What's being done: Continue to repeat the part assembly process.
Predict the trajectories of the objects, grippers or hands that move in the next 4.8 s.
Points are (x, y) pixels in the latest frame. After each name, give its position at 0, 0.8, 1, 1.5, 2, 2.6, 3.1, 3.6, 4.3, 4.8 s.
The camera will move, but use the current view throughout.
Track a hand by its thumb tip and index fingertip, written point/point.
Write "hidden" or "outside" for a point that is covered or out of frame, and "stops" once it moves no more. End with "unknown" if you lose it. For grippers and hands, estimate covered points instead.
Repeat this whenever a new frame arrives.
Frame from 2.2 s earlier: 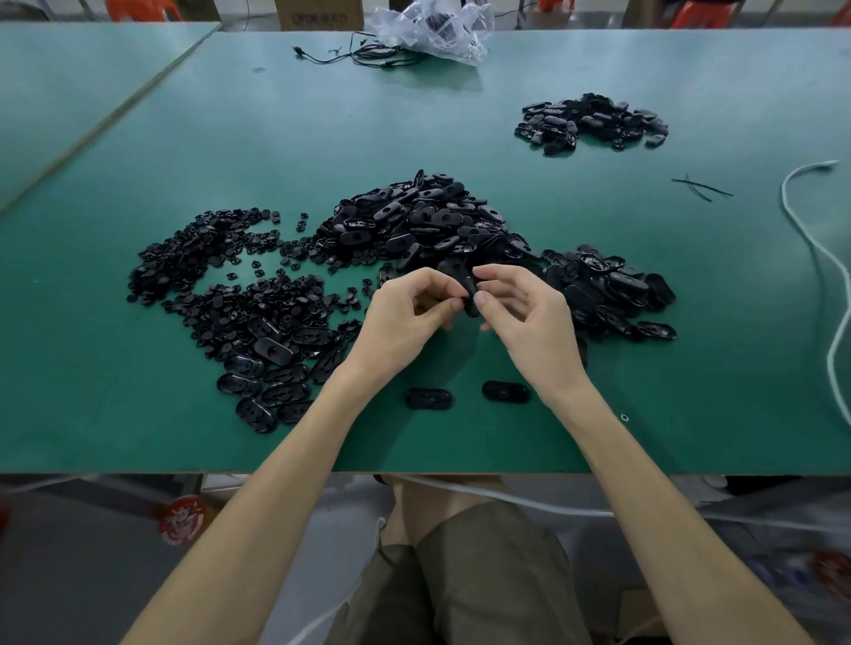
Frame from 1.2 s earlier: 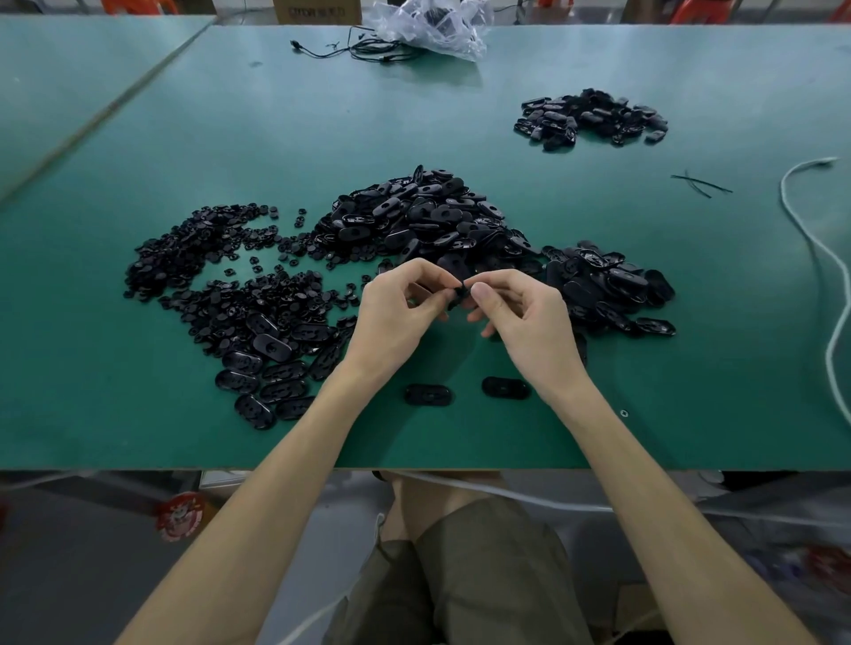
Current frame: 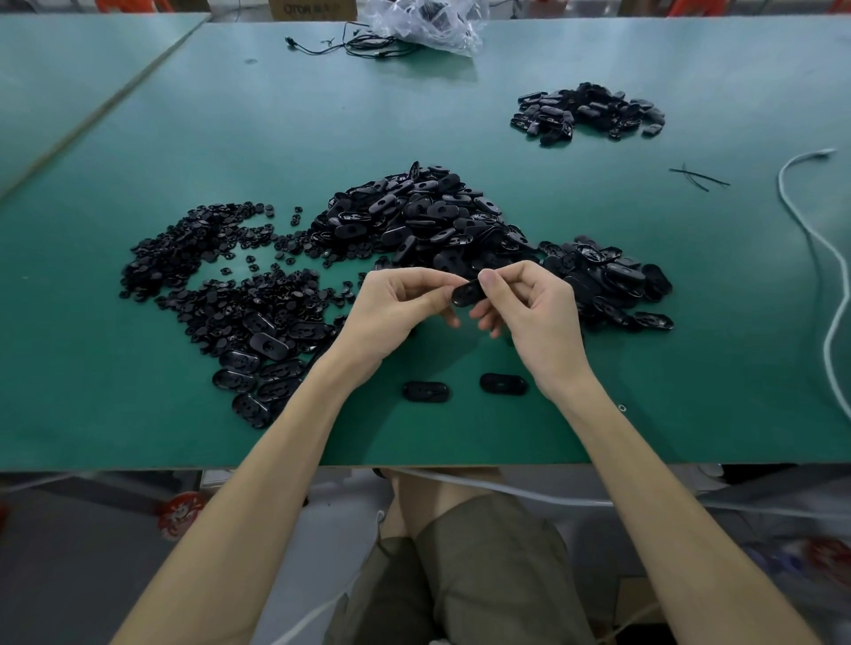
black oval plastic shell: (468, 293) (467, 292) (467, 289) (464, 280) (452, 273) (465, 288) (464, 285) (450, 291) stops
left hand: (454, 291)/(464, 288) (457, 299)/(461, 283) (456, 297)/(462, 278) (439, 274)/(447, 258) (446, 283)/(449, 280) (453, 292)/(465, 284) (450, 293)/(460, 283) (442, 297)/(457, 284) (453, 300)/(460, 282) (451, 303)/(458, 285)
right hand: (486, 275)/(483, 289) (479, 277)/(477, 289) (481, 280)/(479, 283) (474, 293)/(478, 274) (454, 306)/(464, 300) (475, 283)/(473, 276) (470, 290)/(476, 283) (466, 286)/(467, 293) (470, 291)/(474, 283) (467, 298)/(470, 286)

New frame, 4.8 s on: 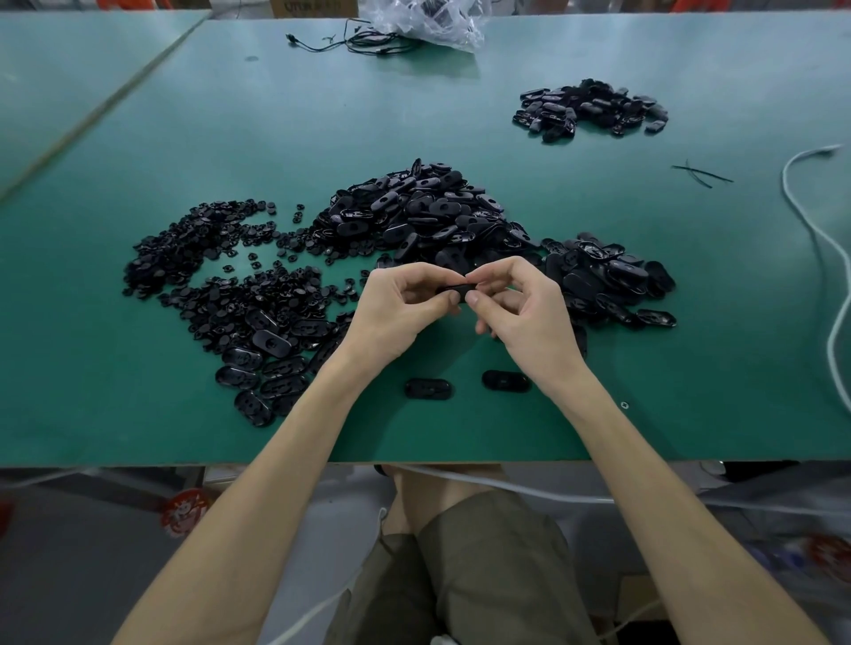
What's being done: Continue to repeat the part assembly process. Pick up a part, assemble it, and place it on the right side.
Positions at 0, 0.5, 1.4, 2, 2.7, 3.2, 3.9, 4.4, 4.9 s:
black oval plastic shell: (456, 291) (454, 293) (459, 294) (461, 297) (468, 241) (553, 255) hidden hidden hidden
black oval plastic shell: hidden hidden hidden hidden hidden hidden (391, 268) (393, 273) (443, 286)
left hand: (453, 301)/(460, 284) (449, 301)/(460, 286) (455, 303)/(463, 282) (455, 304)/(464, 285) (471, 248)/(481, 232) (537, 252)/(566, 247) (373, 265)/(369, 254) (406, 277)/(385, 262) (450, 298)/(444, 287)
right hand: (469, 296)/(472, 284) (466, 296)/(471, 287) (469, 298)/(475, 285) (471, 300)/(476, 288) (445, 319)/(448, 301) (454, 328)/(458, 318) (430, 326)/(435, 281) (436, 324)/(438, 296) (459, 292)/(447, 296)

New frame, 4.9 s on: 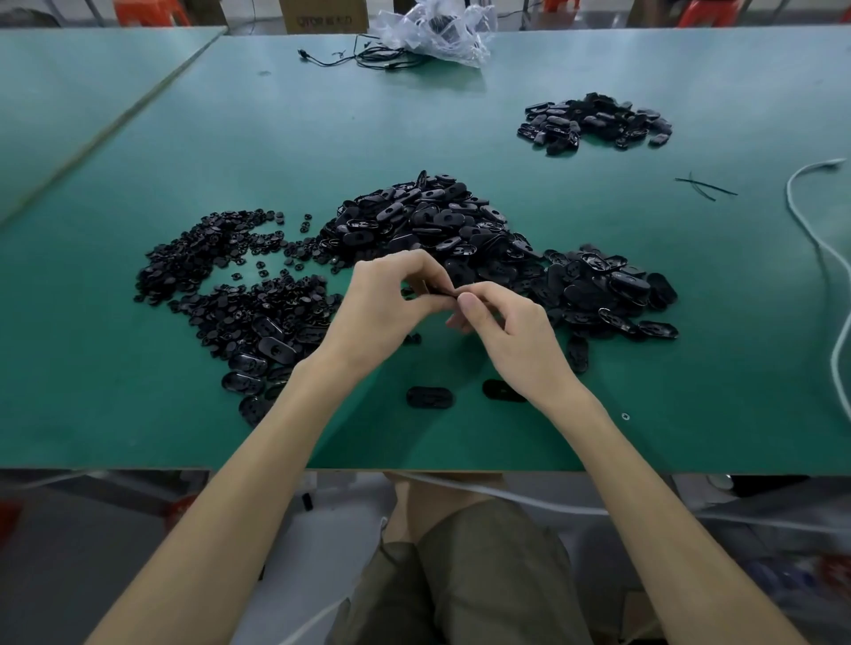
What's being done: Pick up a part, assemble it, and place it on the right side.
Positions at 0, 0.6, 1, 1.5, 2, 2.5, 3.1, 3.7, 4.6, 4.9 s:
black oval plastic shell: (445, 293) (452, 306) (452, 307) (463, 303) (464, 309) (465, 306) (461, 303) (460, 300) (470, 283) (453, 288)
small black plastic insert: hidden (391, 291) (403, 284) (448, 287) (448, 288) (457, 300) (457, 300) hidden hidden hidden
left hand: (453, 304)/(446, 294) (387, 285)/(390, 281) (401, 279)/(400, 283) (443, 295)/(443, 286) (443, 296)/(440, 286) (452, 309)/(451, 297) (453, 306)/(454, 299) (452, 306)/(455, 300) (455, 291)/(464, 274) (448, 296)/(458, 285)
right hand: (462, 299)/(450, 302) (461, 310)/(460, 303) (460, 312)/(460, 302) (471, 303)/(468, 292) (474, 297)/(464, 286) (468, 308)/(466, 281) (466, 312)/(465, 294) (466, 312)/(466, 294) (470, 304)/(482, 290) (466, 303)/(468, 293)

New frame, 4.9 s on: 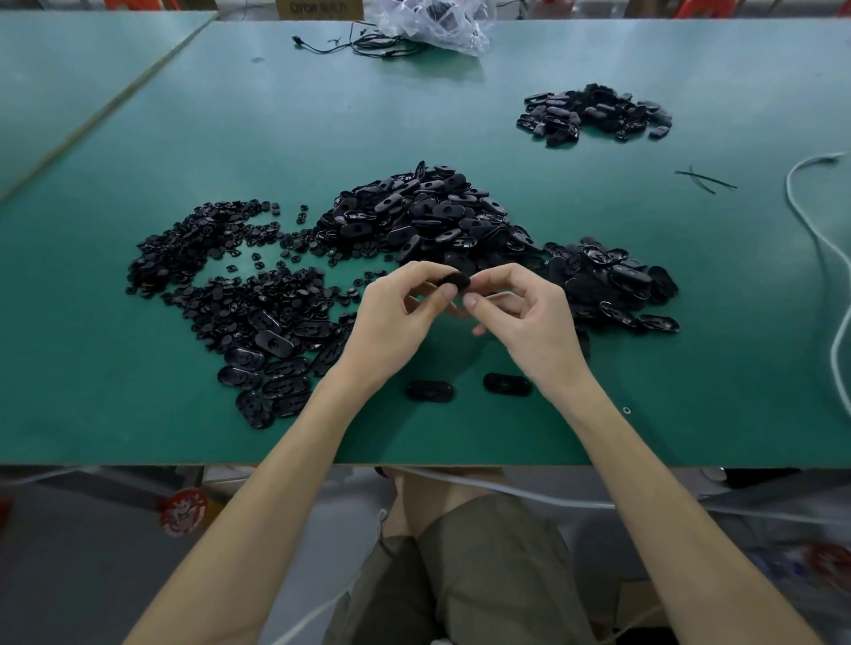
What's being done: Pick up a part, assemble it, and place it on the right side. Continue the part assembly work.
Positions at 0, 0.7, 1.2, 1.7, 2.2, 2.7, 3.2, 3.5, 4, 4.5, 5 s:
black oval plastic shell: (453, 283) (450, 290) (445, 297) (452, 296) (504, 252) (548, 264) hidden hidden hidden hidden hidden
black oval plastic shell: hidden hidden hidden hidden hidden hidden (404, 241) (407, 241) (411, 249) (460, 281) (464, 285)
left hand: (448, 291)/(458, 280) (444, 297)/(461, 278) (437, 306)/(458, 292) (447, 303)/(458, 286) (503, 263)/(510, 242) (524, 262)/(548, 248) (397, 256)/(395, 247) (408, 260)/(400, 253) (413, 253)/(403, 243) (442, 289)/(453, 276) (419, 304)/(423, 297)
right hand: (466, 298)/(468, 288) (462, 301)/(471, 291) (460, 308)/(469, 304) (466, 304)/(474, 296) (460, 315)/(463, 307) (466, 320)/(471, 322) (458, 317)/(456, 306) (460, 318)/(458, 307) (460, 317)/(458, 307) (477, 288)/(475, 285) (473, 287)/(478, 288)

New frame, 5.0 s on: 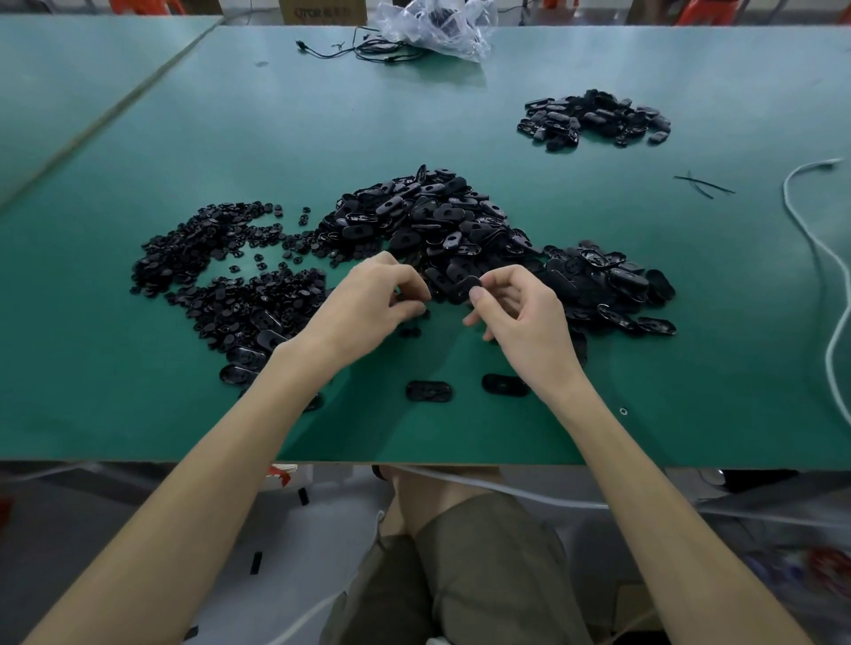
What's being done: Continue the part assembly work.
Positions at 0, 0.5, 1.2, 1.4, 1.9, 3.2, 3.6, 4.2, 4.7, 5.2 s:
black oval plastic shell: (465, 289) (470, 295) (471, 288) (470, 288) (473, 290) (463, 294) (465, 289) (444, 284) (448, 289) (460, 291)
small black plastic insert: (427, 307) (437, 292) (459, 283) (460, 283) (453, 283) hidden hidden hidden hidden hidden
left hand: (420, 307)/(425, 300) (431, 297)/(429, 292) (452, 290)/(454, 280) (453, 291)/(455, 283) (443, 287)/(450, 281) (454, 294)/(450, 293) (455, 288)/(450, 283) (451, 280)/(448, 264) (462, 296)/(461, 283) (458, 299)/(461, 282)
right hand: (474, 290)/(479, 292) (479, 295)/(478, 284) (473, 303)/(476, 273) (473, 304)/(477, 274) (475, 303)/(477, 273) (473, 304)/(481, 293) (476, 299)/(483, 289) (464, 304)/(461, 301) (471, 292)/(467, 282) (480, 286)/(476, 289)

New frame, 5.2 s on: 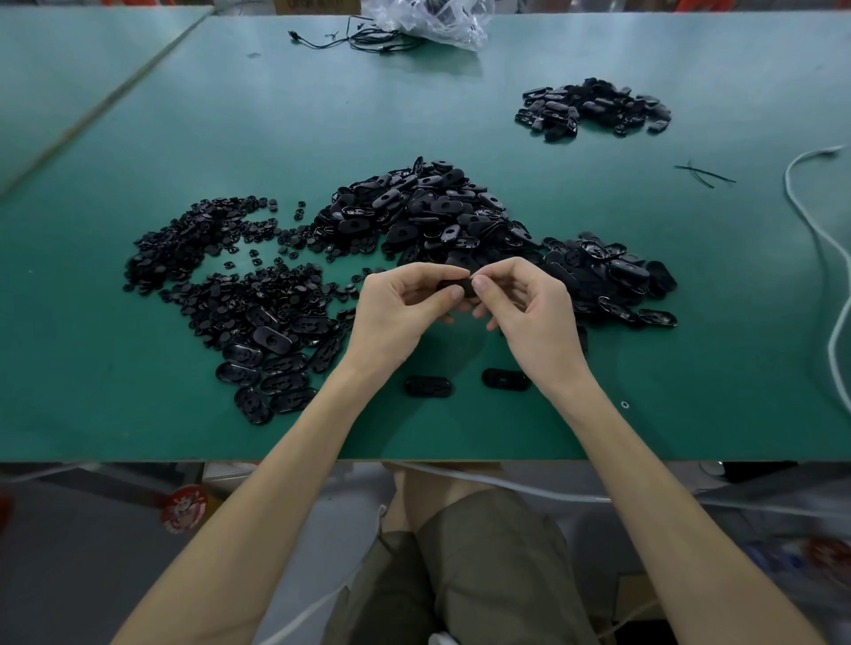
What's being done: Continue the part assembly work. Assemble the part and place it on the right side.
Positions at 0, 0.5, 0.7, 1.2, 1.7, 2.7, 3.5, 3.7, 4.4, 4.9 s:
black oval plastic shell: hidden hidden hidden hidden hidden hidden hidden (433, 243) (467, 289) (459, 303)
left hand: (456, 295)/(459, 277) (459, 297)/(460, 279) (456, 298)/(458, 282) (447, 304)/(456, 291) (455, 299)/(458, 281) (567, 237)/(561, 221) (420, 256)/(451, 228) (422, 259)/(440, 221) (452, 301)/(455, 277) (368, 278)/(372, 260)
right hand: (478, 281)/(474, 284) (479, 282)/(475, 284) (476, 283)/(473, 287) (467, 291)/(467, 299) (478, 284)/(476, 290) (478, 308)/(476, 318) (465, 311)/(455, 310) (465, 313)/(455, 311) (473, 292)/(471, 280) (476, 294)/(471, 290)

